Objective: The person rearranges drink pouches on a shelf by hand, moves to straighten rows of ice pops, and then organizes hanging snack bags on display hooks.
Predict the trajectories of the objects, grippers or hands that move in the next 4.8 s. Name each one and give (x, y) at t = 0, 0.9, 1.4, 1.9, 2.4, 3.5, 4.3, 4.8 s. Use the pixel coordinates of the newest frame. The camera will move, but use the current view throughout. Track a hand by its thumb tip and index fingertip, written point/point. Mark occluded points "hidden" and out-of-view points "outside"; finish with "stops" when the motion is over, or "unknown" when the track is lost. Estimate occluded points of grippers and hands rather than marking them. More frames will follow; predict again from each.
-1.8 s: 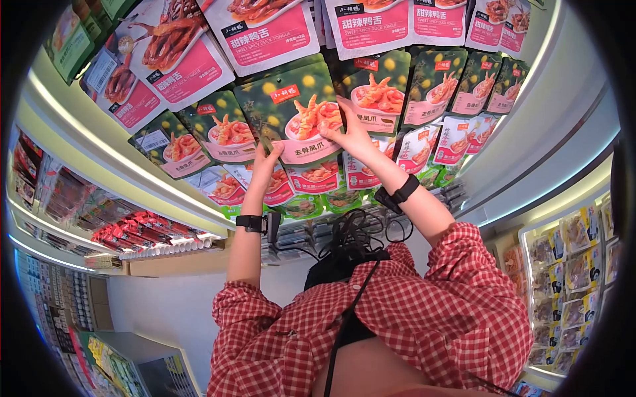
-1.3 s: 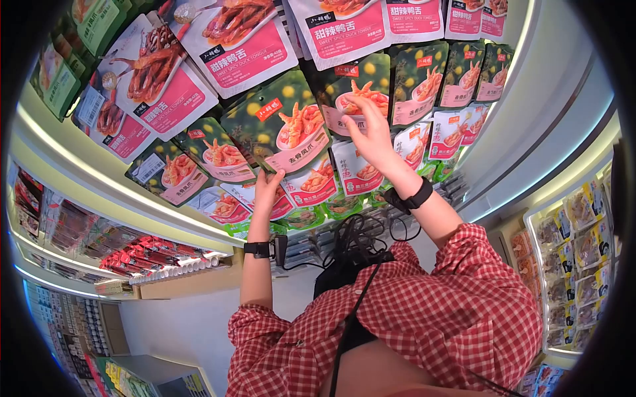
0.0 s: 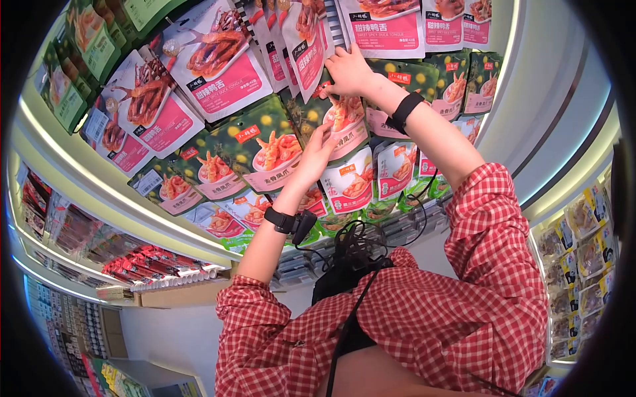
green chicken feet snack bag: (336, 121) (332, 115) (341, 124) (341, 125) (335, 135) stops
green chicken feet snack bag: (211, 167) (211, 167) (211, 167) (211, 167) (211, 167) (208, 172) (203, 179) (197, 191)
pink duck tongue snack bag: (306, 45) (300, 35) (293, 50) (292, 50) (283, 34) stops
left hand: (334, 137)/(331, 125) (349, 163)/(346, 149) (353, 160)/(354, 149) (346, 163)/(348, 154) (246, 204)/(250, 196) (174, 172)/(180, 159) (203, 177)/(204, 165) (192, 199)/(194, 187)
right hand: (325, 93)/(334, 67) (328, 89)/(329, 72) (339, 90)/(327, 78) (344, 93)/(337, 81) (317, 129)/(312, 118) (198, 188)/(190, 157) (194, 194)/(183, 163) (186, 213)/(174, 186)

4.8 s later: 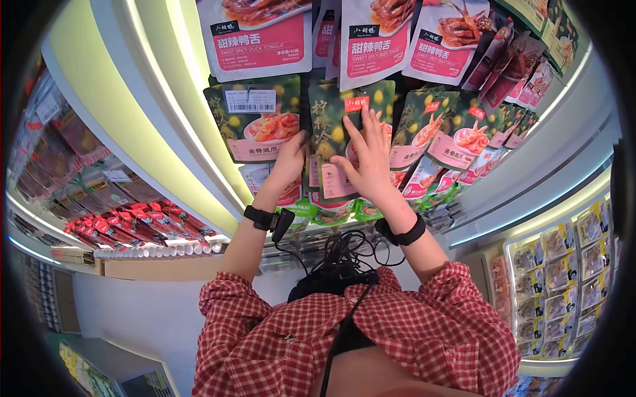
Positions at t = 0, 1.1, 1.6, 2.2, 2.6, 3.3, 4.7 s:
green chicken feet snack bag: (258, 119) (254, 124) (256, 129) (258, 130) (255, 145) (260, 130) (260, 130)
pink duck tongue snack bag: (258, 35) (258, 35) (258, 35) (258, 35) (258, 35) (258, 35) (252, 6)
left hand: (304, 146)/(313, 133) (231, 132)/(201, 114) (221, 126)/(223, 117) (235, 119)/(235, 118) (229, 138)/(228, 138) (210, 138)/(182, 105) (219, 31)/(218, 16)
right hand: (335, 159)/(346, 119) (294, 172)/(288, 138) (265, 173)/(261, 132) (269, 177)/(264, 138) (272, 201)/(262, 162) (302, 161)/(294, 112) (264, 83)/(255, 31)

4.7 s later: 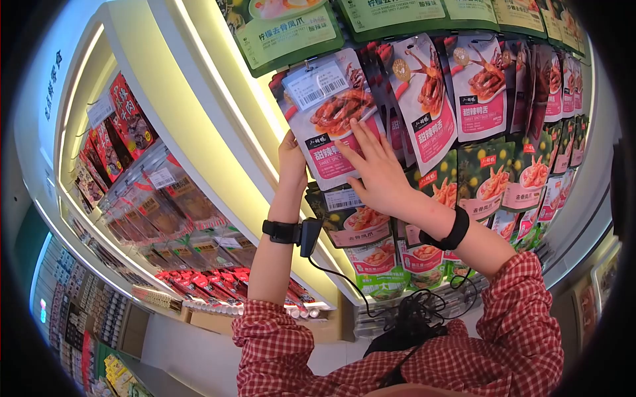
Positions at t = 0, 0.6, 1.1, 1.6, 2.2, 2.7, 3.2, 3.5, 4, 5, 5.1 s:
pink duck tongue snack bag: (422, 101) (422, 101) (422, 101) (422, 101) (411, 92) (419, 95) stops
pink duck tongue snack bag: (479, 87) (479, 87) (479, 87) (479, 87) (468, 84) (464, 85) (470, 86) (475, 89) (482, 95) (487, 91) (487, 91)
left hand: (312, 136)/(308, 122) (307, 144)/(305, 130) (290, 146)/(297, 146) (380, 125)/(376, 105) (460, 76)/(444, 72) (449, 91)/(446, 85) (452, 75)/(459, 72) (455, 81)/(452, 69) (459, 87)/(453, 75) (510, 170)/(500, 151) (483, 199)/(472, 181)
right hand: (355, 177)/(341, 141) (358, 192)/(341, 158) (396, 188)/(387, 158) (474, 105)/(486, 74) (481, 111)/(480, 75) (488, 115)/(485, 80) (493, 120)/(489, 86) (499, 126)/(495, 92) (511, 136)/(508, 103) (518, 95)/(521, 68) (524, 101)/(525, 76)

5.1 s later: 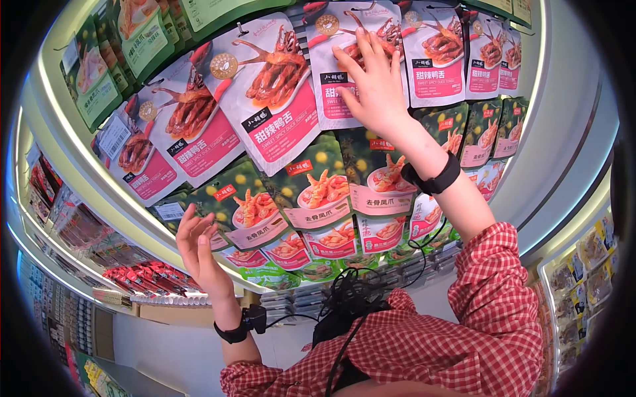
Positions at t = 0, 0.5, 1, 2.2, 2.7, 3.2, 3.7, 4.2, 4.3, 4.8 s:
pink duck tongue snack bag: (435, 55) (435, 55) (435, 55) (431, 54) (438, 56) (450, 59) stops
left hand: (201, 235)/(195, 215) (240, 245)/(236, 233) (413, 107)/(398, 81) (411, 50)/(408, 46) (411, 48)/(409, 41) (423, 51)/(417, 42) (448, 30)/(434, 19) (503, 55)/(485, 37) (493, 52)/(469, 39) (449, 42)/(443, 43)
right hand: (347, 86)/(338, 50) (432, 93)/(439, 61) (458, 68)/(465, 37) (454, 83)/(452, 49) (459, 90)/(459, 54) (470, 98)/(470, 64) (494, 95)/(492, 78) (525, 111)/(526, 92) (522, 113)/(523, 93) (510, 91)/(510, 68)

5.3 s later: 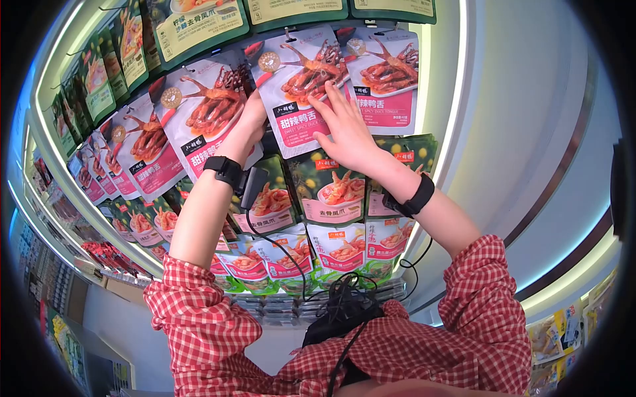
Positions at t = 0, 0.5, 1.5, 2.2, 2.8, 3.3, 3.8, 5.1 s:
left hand: (280, 90)/(281, 82) (279, 93)/(270, 77) (249, 100)/(258, 94) (297, 130)/(281, 89) (361, 148)/(371, 115) (362, 149)/(372, 113) (242, 260)/(225, 239) (142, 365)/(139, 360)
right hand: (320, 133)/(314, 97) (322, 144)/(311, 106) (397, 59)/(409, 59) (401, 67)/(393, 71) (407, 64)/(399, 66) (416, 71)/(415, 70) (444, 200)/(452, 184) (209, 329)/(208, 312)

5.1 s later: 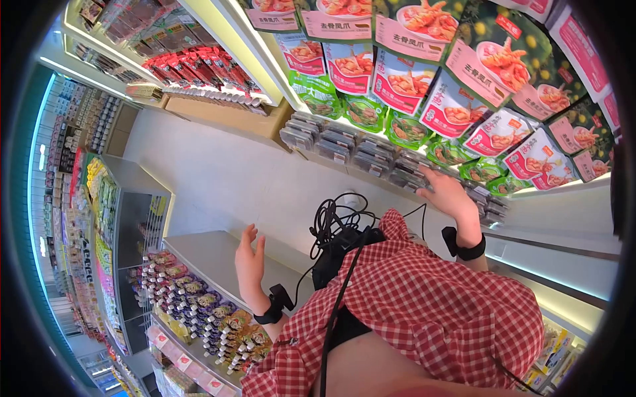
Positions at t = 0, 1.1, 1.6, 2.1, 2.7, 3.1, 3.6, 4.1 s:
small white and pink snack bag: (302, 54) (288, 49) (303, 57) (292, 57) (279, 55) (283, 53) (280, 47) (280, 47)
left hand: (260, 237)/(252, 226) (273, 43)/(276, 34) (299, 34)/(301, 32) (289, 43)/(294, 38) (276, 44)/(280, 42) (277, 48)/(281, 47) (296, 55)/(307, 50) (329, 43)/(332, 47)
right hand: (421, 192)/(423, 167) (288, 54)/(302, 36) (285, 41)/(296, 35) (282, 41)/(292, 35) (279, 53)/(288, 37) (281, 59)/(296, 42) (330, 63)/(352, 52) (335, 69)/(349, 57)

